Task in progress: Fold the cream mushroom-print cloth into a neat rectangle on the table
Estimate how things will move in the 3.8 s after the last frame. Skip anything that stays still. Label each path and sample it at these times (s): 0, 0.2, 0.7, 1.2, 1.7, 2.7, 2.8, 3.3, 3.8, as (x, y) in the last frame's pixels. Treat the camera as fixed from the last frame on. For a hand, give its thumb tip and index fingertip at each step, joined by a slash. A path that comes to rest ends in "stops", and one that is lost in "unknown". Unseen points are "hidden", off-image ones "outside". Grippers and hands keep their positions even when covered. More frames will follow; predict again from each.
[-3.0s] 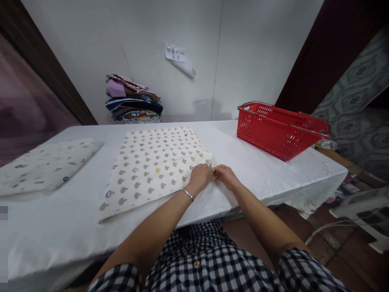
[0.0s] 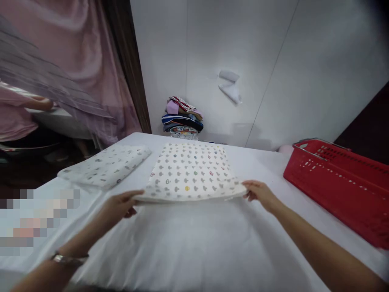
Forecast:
cream mushroom-print cloth: (192, 170) (194, 177) (192, 185) (195, 189) (196, 191) (194, 183) (194, 184) (192, 182) (192, 181)
left hand: (135, 199)/(140, 192) (132, 225)/(137, 215) unknown
right hand: (245, 185)/(243, 184) (245, 208)/(243, 208) (250, 224)/(247, 222) (249, 231)/(247, 228) (249, 231)/(248, 226) (221, 216)/(218, 204) (217, 215)/(215, 203) (214, 205)/(214, 194) (231, 172)/(229, 174)

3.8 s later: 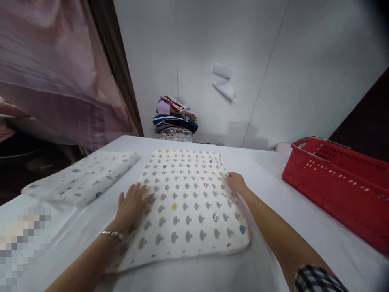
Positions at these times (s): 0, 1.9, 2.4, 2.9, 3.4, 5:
right hand: (228, 176)/(226, 178) (222, 160)/(225, 158) (227, 177)/(227, 168) (229, 177)/(227, 177) (228, 179)/(227, 178) (226, 170)/(227, 168)

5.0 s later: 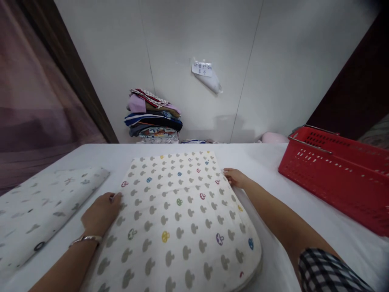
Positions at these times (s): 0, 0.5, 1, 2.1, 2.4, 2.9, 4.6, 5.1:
cream mushroom-print cloth: (176, 200) (177, 200) (177, 200) (177, 208) (177, 212) (175, 233) (163, 248) outside
right hand: (222, 173)/(222, 170) (222, 174)/(222, 167) (218, 171)/(220, 166) (255, 243)/(255, 223) (254, 247)/(257, 222) (258, 280)/(252, 239) (250, 193)/(244, 185) (345, 185)/(328, 175)

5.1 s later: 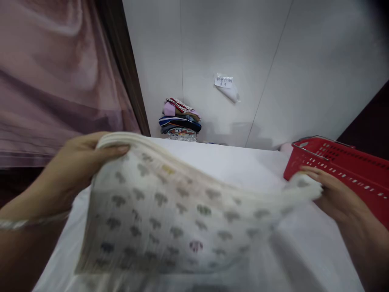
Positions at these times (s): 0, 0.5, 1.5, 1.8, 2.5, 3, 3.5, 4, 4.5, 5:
cream mushroom-print cloth: (185, 219) (208, 110) (203, 190) (204, 192) (205, 196) stops
left hand: (139, 140)/(137, 135) (137, 72)/(134, 68) (138, 219)/(142, 216) (137, 224)/(143, 218) (164, 239)/(172, 232) (175, 242)/(176, 232) (175, 231)/(177, 230) (196, 236)/(197, 237) (197, 240)/(198, 239) (197, 238)/(199, 236)
right hand: (304, 172)/(300, 168) (297, 80)/(300, 78) (276, 232)/(276, 228) (268, 236)/(269, 233) (222, 244)/(217, 237) (216, 238)/(212, 234) (218, 237)/(213, 234) (217, 236)/(212, 233) (214, 242)/(209, 236) (218, 234)/(212, 231)

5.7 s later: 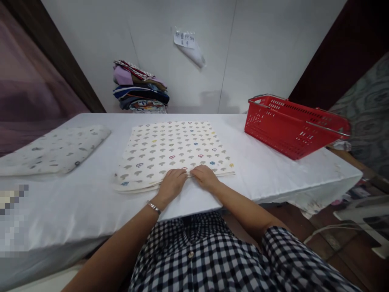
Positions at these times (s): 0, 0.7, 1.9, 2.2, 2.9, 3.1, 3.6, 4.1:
right hand: (193, 176)/(189, 174) (234, 174)/(229, 171) (207, 175)/(204, 175) (210, 177)/(206, 176) (210, 176)/(206, 175) (209, 175)/(206, 175) (230, 171)/(225, 169) (237, 172)/(232, 168)

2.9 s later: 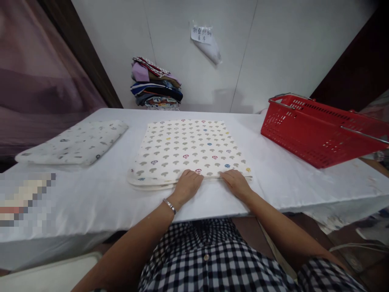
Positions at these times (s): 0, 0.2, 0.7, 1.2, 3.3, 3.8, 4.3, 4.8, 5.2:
cream mushroom-print cloth: (188, 148) (188, 149) (187, 149) (185, 148) (196, 153) (194, 152) (197, 152) stops
left hand: (201, 180)/(201, 180) (204, 181)/(204, 178) (204, 176)/(204, 176) (203, 177)/(204, 176) (158, 183)/(159, 182) (153, 184)/(159, 177) (161, 180)/(163, 176) (173, 183)/(174, 185) (171, 185)/(173, 183)
right hand: (224, 178)/(219, 176) (224, 178)/(220, 176) (245, 175)/(240, 172) (252, 176)/(247, 171) unknown

